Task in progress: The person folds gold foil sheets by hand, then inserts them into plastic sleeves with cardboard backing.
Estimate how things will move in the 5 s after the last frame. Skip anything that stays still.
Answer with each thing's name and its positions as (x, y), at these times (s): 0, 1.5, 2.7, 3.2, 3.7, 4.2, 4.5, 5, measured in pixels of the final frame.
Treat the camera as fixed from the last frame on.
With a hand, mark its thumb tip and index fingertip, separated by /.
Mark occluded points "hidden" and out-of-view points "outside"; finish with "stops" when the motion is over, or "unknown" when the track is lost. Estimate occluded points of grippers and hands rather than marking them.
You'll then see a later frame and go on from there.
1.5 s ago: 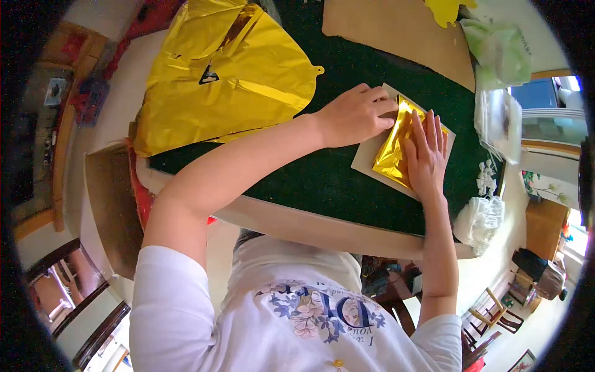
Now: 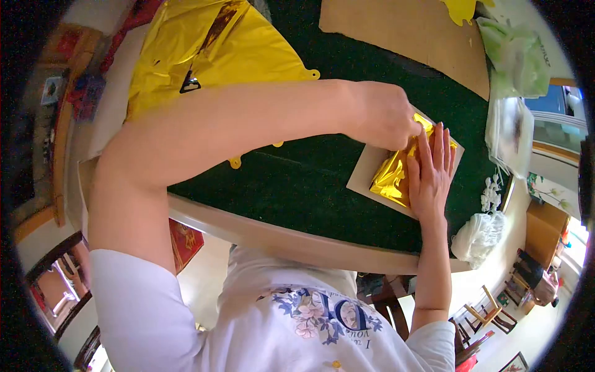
left hand: (389, 137)/(387, 132) (398, 136)/(396, 130) (381, 158)/(383, 149) (382, 155)/(393, 137) (379, 135)/(396, 127) (389, 129)/(403, 115) (385, 138)/(394, 134) (397, 138)/(397, 132)

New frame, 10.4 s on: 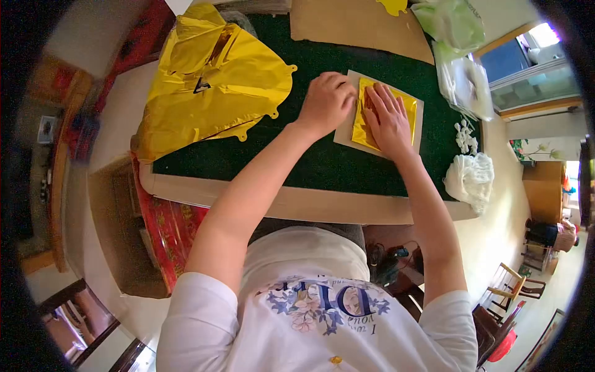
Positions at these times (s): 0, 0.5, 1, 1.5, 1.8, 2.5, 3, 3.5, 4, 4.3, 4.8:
left hand: (349, 99)/(353, 90) (350, 100)/(359, 97) (352, 100)/(362, 100) (360, 100)/(357, 99) (359, 103)/(357, 100) (361, 102)/(360, 101) (365, 98)/(361, 96) (356, 112)/(357, 106) stops

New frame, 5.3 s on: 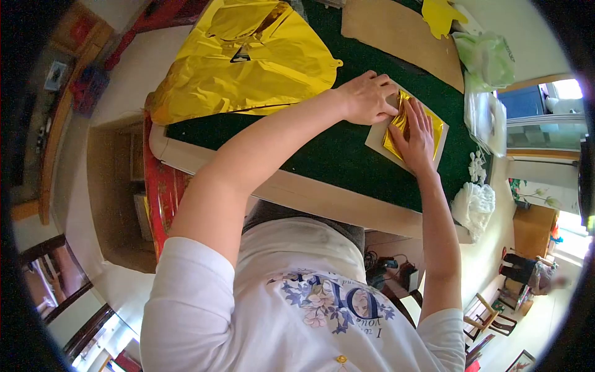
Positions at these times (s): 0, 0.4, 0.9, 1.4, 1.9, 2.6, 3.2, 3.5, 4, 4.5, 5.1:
left hand: (387, 117)/(395, 112) (386, 111)/(394, 104) (386, 119)/(393, 110) (387, 118)/(393, 108) (383, 122)/(393, 112) (386, 126)/(393, 116) (380, 135)/(387, 123) (380, 147)/(389, 135) (374, 176)/(386, 160) (375, 168)/(389, 154) (379, 162)/(390, 149)

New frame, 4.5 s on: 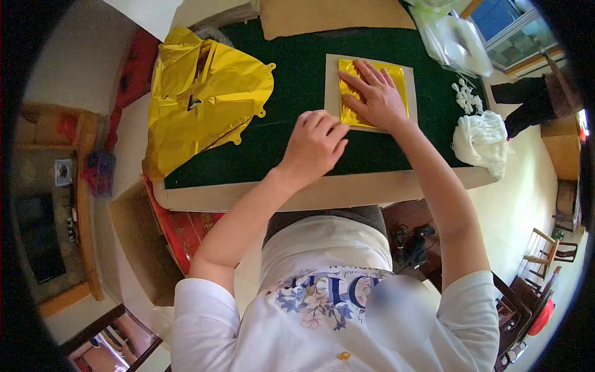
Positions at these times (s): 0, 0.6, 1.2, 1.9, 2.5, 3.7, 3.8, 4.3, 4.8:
left hand: (341, 144)/(346, 126) (344, 137)/(348, 120) (345, 113)/(346, 103) (344, 113)/(346, 103) (345, 84)/(346, 63) (343, 86)/(344, 62) (344, 85)/(343, 61) (349, 84)/(346, 64) (329, 99)/(328, 72)
right hand: (345, 96)/(342, 71) (352, 90)/(342, 71) (352, 89)/(343, 70) (351, 91)/(351, 67) (352, 91)/(350, 67) (358, 83)/(354, 63) (370, 74)/(368, 53) (417, 98)/(409, 81) (419, 128)/(412, 108)

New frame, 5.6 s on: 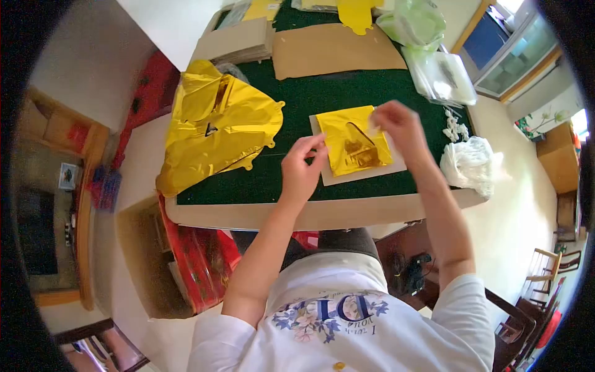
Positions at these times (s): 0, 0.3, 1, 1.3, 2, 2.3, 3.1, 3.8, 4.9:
left hand: (329, 150)/(325, 138) (320, 136)/(316, 132) (320, 134)/(317, 135) (321, 134)/(319, 126) (326, 131)/(323, 123) (319, 131)/(310, 120) (336, 138)/(333, 121) (328, 142)/(324, 125) (335, 135)/(325, 112)
right hand: (373, 117)/(374, 115) (337, 125)/(336, 115) (346, 134)/(342, 116) unknown

